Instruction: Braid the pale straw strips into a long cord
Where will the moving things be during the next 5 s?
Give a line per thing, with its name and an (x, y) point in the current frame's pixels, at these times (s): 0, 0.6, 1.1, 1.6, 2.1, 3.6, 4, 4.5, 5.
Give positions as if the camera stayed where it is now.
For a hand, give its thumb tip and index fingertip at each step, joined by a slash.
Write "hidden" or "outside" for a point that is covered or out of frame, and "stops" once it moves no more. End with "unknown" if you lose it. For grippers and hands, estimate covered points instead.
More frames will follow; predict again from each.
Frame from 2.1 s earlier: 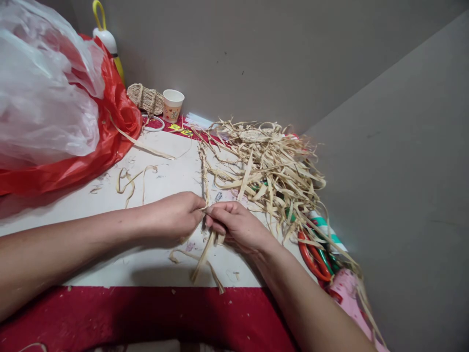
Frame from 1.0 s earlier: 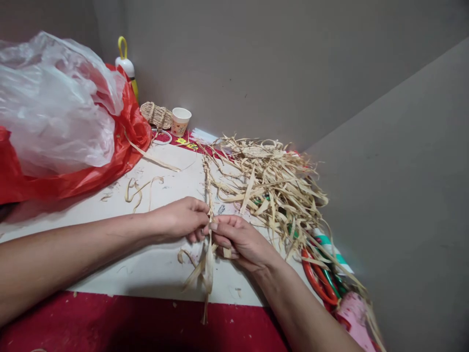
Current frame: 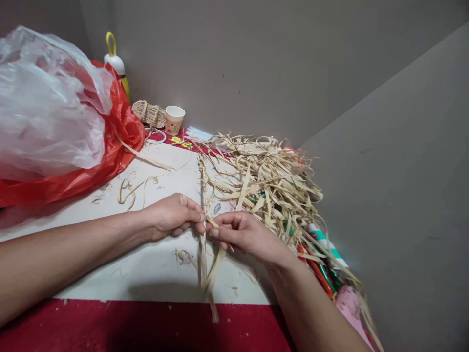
pale straw strip: (243, 191) (243, 191) (243, 191) (244, 190) (250, 245) (216, 240) (228, 273) (226, 287) (229, 281)
right hand: (209, 231)/(210, 239) (248, 218)/(243, 219) (257, 187)/(254, 186) (231, 195)/(230, 198) (233, 221)/(230, 217) (212, 232)/(211, 237) (224, 223)/(222, 227) (272, 173)/(276, 163) (202, 228)/(197, 228)

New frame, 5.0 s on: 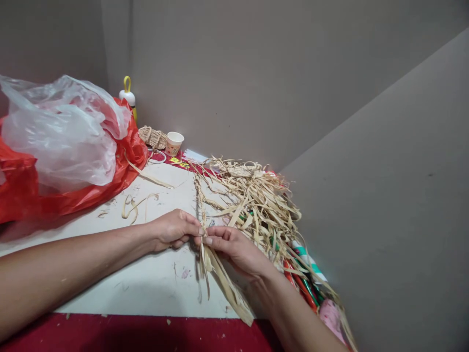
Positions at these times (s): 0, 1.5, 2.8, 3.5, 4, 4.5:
left hand: (205, 234)/(201, 238) (202, 235)/(204, 241) (211, 232)/(208, 236) (201, 241)/(204, 248) (206, 250)/(207, 255) (211, 252)/(210, 254)
right hand: (203, 241)/(197, 242) (204, 241)/(209, 253) (210, 229)/(204, 232) (202, 232)/(208, 253) (202, 235)/(214, 252) (202, 235)/(212, 250)

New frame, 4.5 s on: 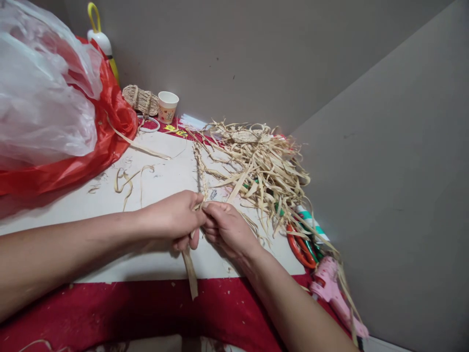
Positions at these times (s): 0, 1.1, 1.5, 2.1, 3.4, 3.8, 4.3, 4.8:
braided straw cord: (202, 185) (201, 185) (202, 185) (202, 185) (192, 190) (194, 189) (198, 191) (194, 189)
pale straw strip: (239, 185) (239, 185) (239, 185) (239, 185) (227, 178) (235, 185) (259, 180) (243, 177)
left hand: (211, 222)/(210, 223) (199, 204)/(199, 209) (204, 208)/(201, 221) (208, 205)/(206, 214) (205, 210)/(197, 215) (203, 210)/(198, 214) (205, 209)/(199, 214) (202, 213)/(200, 215)
right hand: (201, 205)/(213, 219) (202, 208)/(205, 219) (201, 210)/(200, 220) (202, 212)/(198, 226) (238, 168)/(242, 166) (244, 161)/(246, 163) (266, 150)/(272, 156) (255, 155)/(256, 148)

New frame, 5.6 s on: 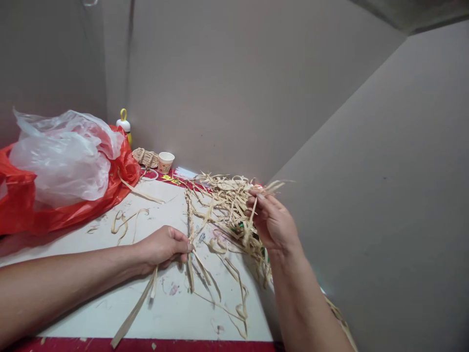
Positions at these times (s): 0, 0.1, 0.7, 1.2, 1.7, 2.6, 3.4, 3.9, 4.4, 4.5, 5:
pale straw strip: (253, 212) (248, 223) (198, 248) (192, 249) hidden hidden hidden hidden hidden hidden hidden
left hand: (197, 247)/(191, 254) (197, 247)/(191, 255) (194, 248)/(191, 256) (195, 247)/(190, 257) (197, 251)/(194, 258) (203, 246)/(196, 256) (199, 242)/(191, 251) (199, 244)/(192, 252) (203, 243)/(199, 253) (202, 244)/(201, 250) (197, 238)/(193, 244)
right hand: (257, 195)/(253, 193) (249, 199)/(246, 201) (200, 242)/(201, 261) (195, 251)/(190, 265) (197, 251)/(192, 267) (197, 247)/(196, 269) (218, 244)/(218, 261) (201, 254)/(199, 264) (193, 259)/(188, 272) (190, 264)/(186, 265) (196, 237)/(190, 235)

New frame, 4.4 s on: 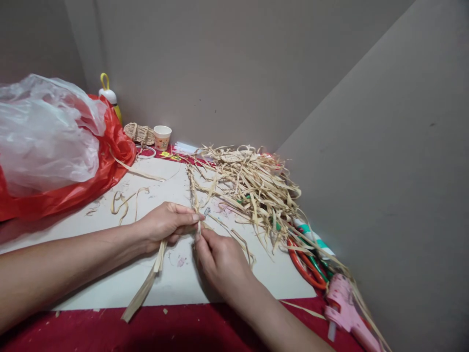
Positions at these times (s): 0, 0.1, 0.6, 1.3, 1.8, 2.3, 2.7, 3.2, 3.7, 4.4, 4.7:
left hand: (205, 217)/(202, 227) (205, 218)/(204, 224) (198, 213)/(195, 219) (200, 215)/(195, 222) (196, 228)/(199, 233) (199, 230)/(199, 236) (196, 238)/(198, 238) (190, 228)/(190, 238) (194, 224)/(190, 239) (194, 229)/(190, 243) (194, 229)/(182, 236)
right hand: (196, 234)/(193, 246) (193, 239)/(190, 240) (197, 211)/(191, 211) (194, 213)/(203, 234) (191, 220)/(202, 236) (190, 222)/(204, 238) (189, 225)/(206, 242) (191, 224)/(197, 237) (192, 223)/(193, 237) (193, 233)/(192, 246) (198, 232)/(205, 247)

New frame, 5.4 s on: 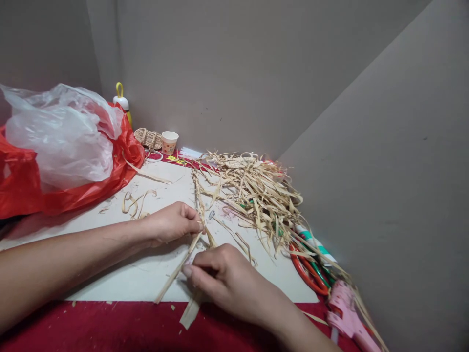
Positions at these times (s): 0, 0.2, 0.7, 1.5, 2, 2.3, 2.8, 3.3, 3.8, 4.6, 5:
left hand: (209, 229)/(199, 235) (211, 227)/(198, 232) (206, 231)/(204, 241) (204, 247)/(208, 244) (203, 226)/(201, 236) (204, 228)/(200, 243) (198, 233)/(191, 240) (208, 231)/(193, 240) (215, 232)/(203, 238) (212, 238)/(204, 245) (212, 238)/(205, 245)
right hand: (191, 262)/(212, 284) (221, 213)/(221, 227) (202, 222)/(210, 245) (197, 226)/(207, 243) (202, 227)/(201, 238) (201, 231)/(202, 242) (206, 235)/(217, 251) (198, 245)/(200, 261) (242, 206)/(245, 230) (258, 200)/(268, 213) (225, 198)/(227, 196)

